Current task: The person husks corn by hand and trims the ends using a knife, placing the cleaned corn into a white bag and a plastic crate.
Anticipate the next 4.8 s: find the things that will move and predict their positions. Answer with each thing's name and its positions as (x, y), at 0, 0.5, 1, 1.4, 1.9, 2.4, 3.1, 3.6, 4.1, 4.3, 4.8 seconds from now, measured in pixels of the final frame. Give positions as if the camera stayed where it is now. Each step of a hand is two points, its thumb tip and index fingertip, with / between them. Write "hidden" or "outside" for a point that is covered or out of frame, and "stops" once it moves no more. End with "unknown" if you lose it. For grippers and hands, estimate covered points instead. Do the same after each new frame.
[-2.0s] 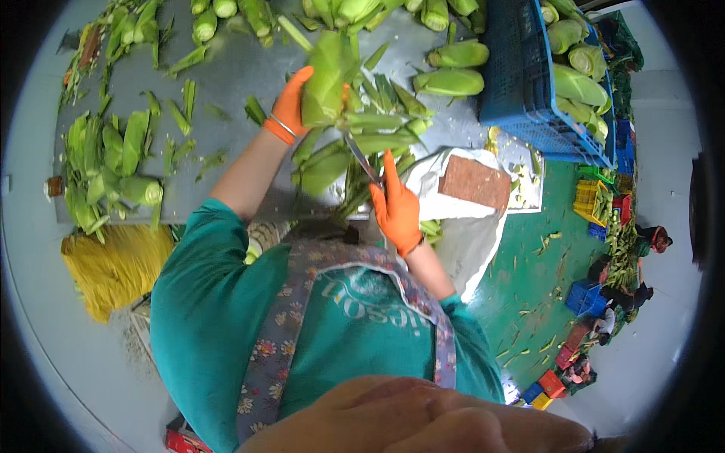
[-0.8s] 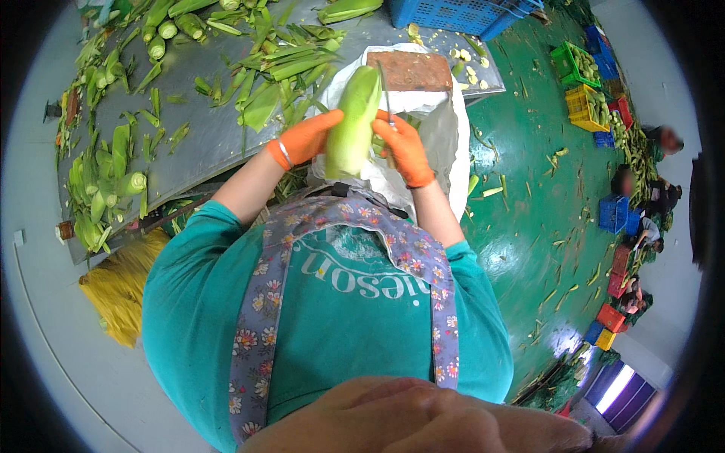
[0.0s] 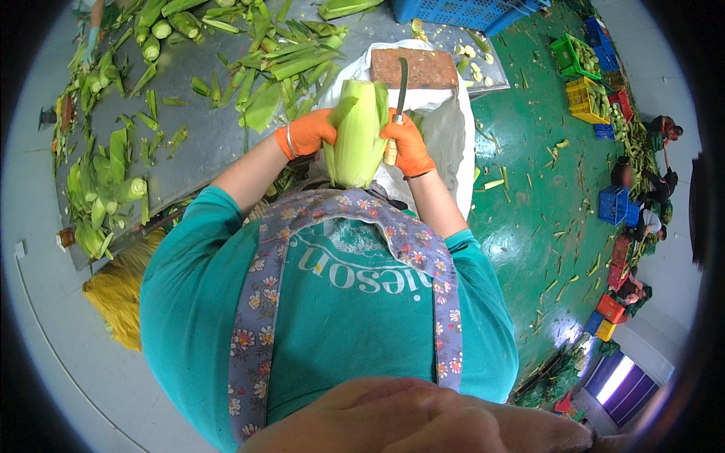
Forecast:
small curved knife: (401, 100) (442, 102) (465, 147) (446, 123) (454, 100) (458, 112) (430, 129) (411, 135) (390, 166) (394, 165) (451, 154)
ear of corn: (358, 134) (377, 115) (374, 98) (362, 81) (391, 122) (359, 112) (360, 109) (354, 173) (370, 184) (373, 184) (357, 173)
left hand: (340, 141)/(363, 121) (381, 111)/(382, 94) (362, 92)/(361, 78) (366, 90)/(356, 65) (389, 126)/(397, 91) (369, 102)/(375, 83) (333, 90)/(349, 79) (367, 192)/(373, 164) (384, 202)/(386, 169) (385, 203)/(385, 170) (357, 203)/(360, 163)
right hand: (382, 128)/(387, 121) (406, 133)/(413, 127) (439, 149)/(441, 148) (426, 145)/(437, 133) (415, 121)/(415, 115) (440, 125)/(440, 119) (415, 138)/(412, 129) (398, 170)/(406, 151) (406, 182)/(404, 162) (408, 176)/(405, 154) (443, 170)/(448, 164)

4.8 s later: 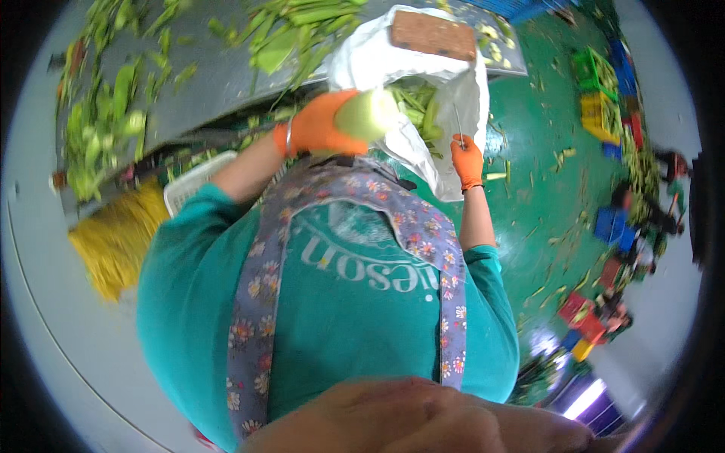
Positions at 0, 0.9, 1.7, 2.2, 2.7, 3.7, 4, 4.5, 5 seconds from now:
small curved knife: (459, 127) (358, 104) (336, 53) (338, 47) (362, 27) (484, 125) (429, 76) (424, 79) (465, 75)
ear of corn: (365, 116) (236, 209) hidden hidden hidden hidden hidden hidden hidden
ear of corn: hidden hidden hidden outside (362, 0) (383, 43) (395, 52) (403, 53) (408, 57)
left hand: (361, 145)/(369, 107) (252, 196)/(255, 200) outside outside outside/(365, 2) (380, 18)/(403, 66) (391, 52)/(405, 52) (393, 43)/(419, 49) (395, 67)/(427, 57)
right hand: (449, 141)/(454, 137) (375, 118)/(356, 99) (339, 71)/(345, 55) (343, 66)/(349, 50) (355, 54)/(385, 26) (463, 126)/(477, 124) (421, 109)/(441, 96) (417, 100)/(427, 78) (448, 105)/(454, 86)

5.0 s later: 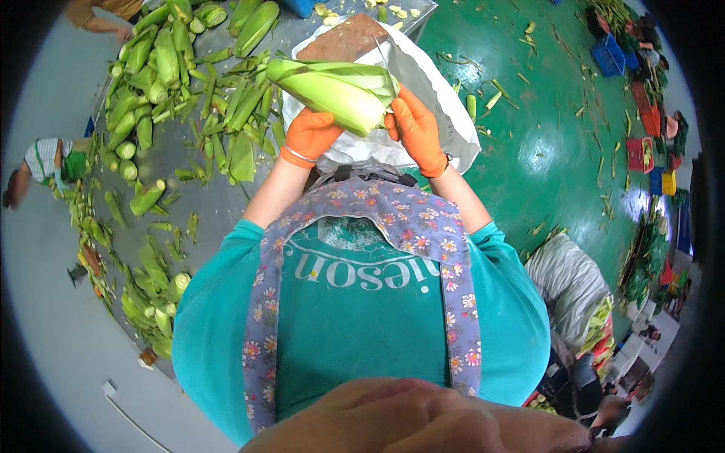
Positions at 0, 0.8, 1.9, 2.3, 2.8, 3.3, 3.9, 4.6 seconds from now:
small curved knife: (385, 66) (458, 52) (449, 38) (359, 78) (400, 82) (362, 81) (384, 119) hidden
ear of corn: (331, 95) (341, 108) (340, 103) (335, 112) (288, 185) (281, 284) hidden hidden
ear of corn: (257, 28) (257, 28) (257, 28) (257, 28) (257, 28) (257, 28) (262, 25) (280, 99)
left hand: (327, 115)/(345, 81) (329, 106)/(346, 91) (348, 109)/(341, 77) (342, 127)/(334, 84) (296, 197)/(283, 170) (278, 283)/(280, 277) (268, 43)/(251, 33) (270, 112)/(283, 99)
right hand: (393, 103)/(386, 82) (439, 85)/(441, 67) (413, 71)/(414, 67) (369, 108)/(363, 93) (408, 101)/(411, 93) (370, 101)/(372, 94) (387, 140)/(389, 132) (305, 100)/(299, 92)

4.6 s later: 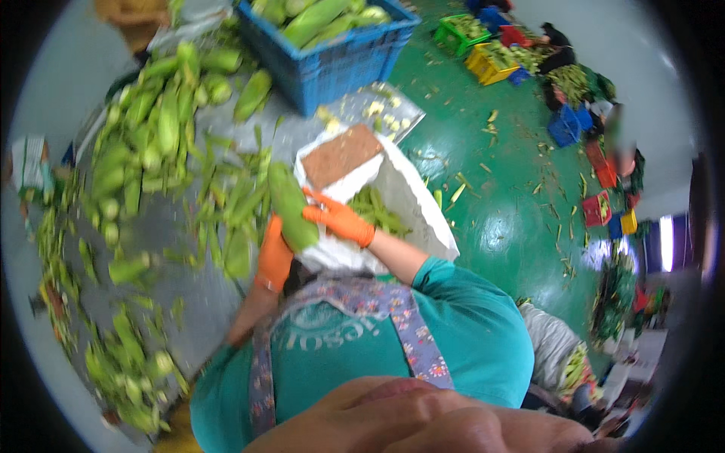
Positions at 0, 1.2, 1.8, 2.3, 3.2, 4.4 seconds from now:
small curved knife: hidden (407, 179) (347, 202) (352, 198) (398, 211) (439, 188)
ear of corn: (291, 206) (319, 266) (334, 248) (340, 253) (324, 208) (261, 205)
left hand: (280, 217)/(290, 204) (290, 261)/(323, 250) (333, 259)/(335, 239) (324, 262)/(332, 247) (316, 200)/(313, 190) (232, 209)/(245, 189)
right hand: (313, 210)/(304, 198) (403, 199)/(407, 178) (347, 233)/(340, 221) (355, 236)/(340, 224) (387, 208)/(386, 198) (414, 194)/(412, 193)

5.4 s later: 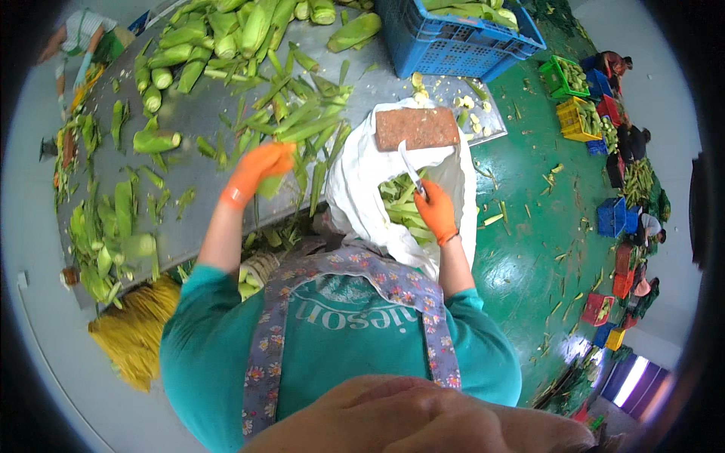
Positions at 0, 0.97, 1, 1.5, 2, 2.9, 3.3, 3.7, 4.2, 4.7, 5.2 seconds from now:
small curved knife: (411, 171) (364, 158) (362, 157) (398, 191) (401, 205) (414, 172) (391, 184) (405, 175) (441, 173) (496, 216) (449, 213)
ear of corn: (355, 32) (346, 172) (343, 176) (357, 172) (403, 204) (365, 207) (370, 225) (372, 226) (377, 205) (446, 227) (446, 219)
left hand: (281, 158)/(286, 155) (309, 135)/(321, 116) (308, 139)/(319, 122) (347, 161)/(361, 155) (402, 193)/(415, 182) (342, 199)/(362, 195) (368, 226)/(368, 206) (358, 218)/(368, 210) (358, 193)/(366, 181) (370, 161)/(377, 156) (415, 189)/(423, 198)
right hand: (417, 194)/(420, 180) (383, 164)/(355, 170) (380, 169)/(354, 173) (396, 212)/(408, 178) (407, 226)/(431, 193) (411, 197)/(401, 190) (380, 211)/(379, 200) (389, 210)/(386, 196) (409, 190)/(424, 173) (444, 230)/(465, 204) (434, 234)/(460, 211)

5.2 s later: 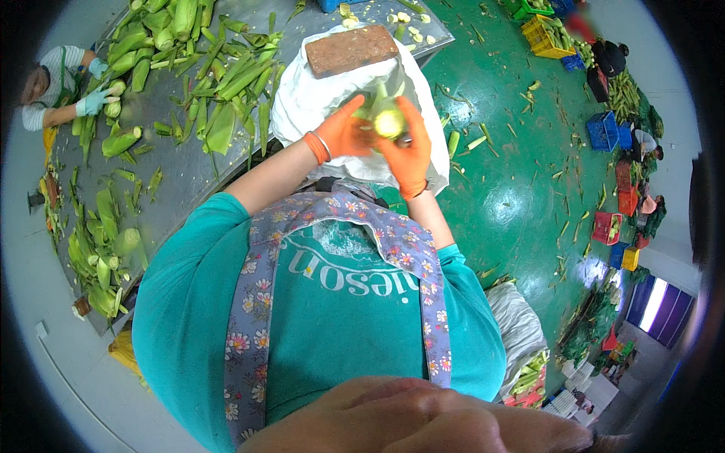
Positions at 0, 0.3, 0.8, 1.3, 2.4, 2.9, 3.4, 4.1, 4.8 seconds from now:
small curved knife: (395, 114) (371, 121) (345, 120) (361, 129) hidden hidden hidden (292, 110) (341, 110)
ear of corn: (387, 114) (332, 141) (326, 154) (331, 157) (238, 292) hidden hidden hidden hidden
ear of corn: hidden hidden hidden hidden (184, 13) (187, 8) (198, 34) (296, 92) (325, 116)
left hand: (357, 101)/(371, 111) (347, 124)/(355, 119) (345, 150)/(348, 124) (352, 163)/(354, 123) (244, 270)/(239, 272) (202, 29)/(180, 23) (192, 33)/(204, 31) (279, 78)/(303, 72) (314, 101)/(338, 107)
right hand: (381, 135)/(400, 103) (377, 143)/(378, 127) (364, 131)/(362, 125) (380, 136)/(378, 128) (363, 165)/(356, 162) (390, 135)/(390, 127) (400, 181)/(398, 180) (314, 126)/(313, 83) (364, 117)/(365, 87)

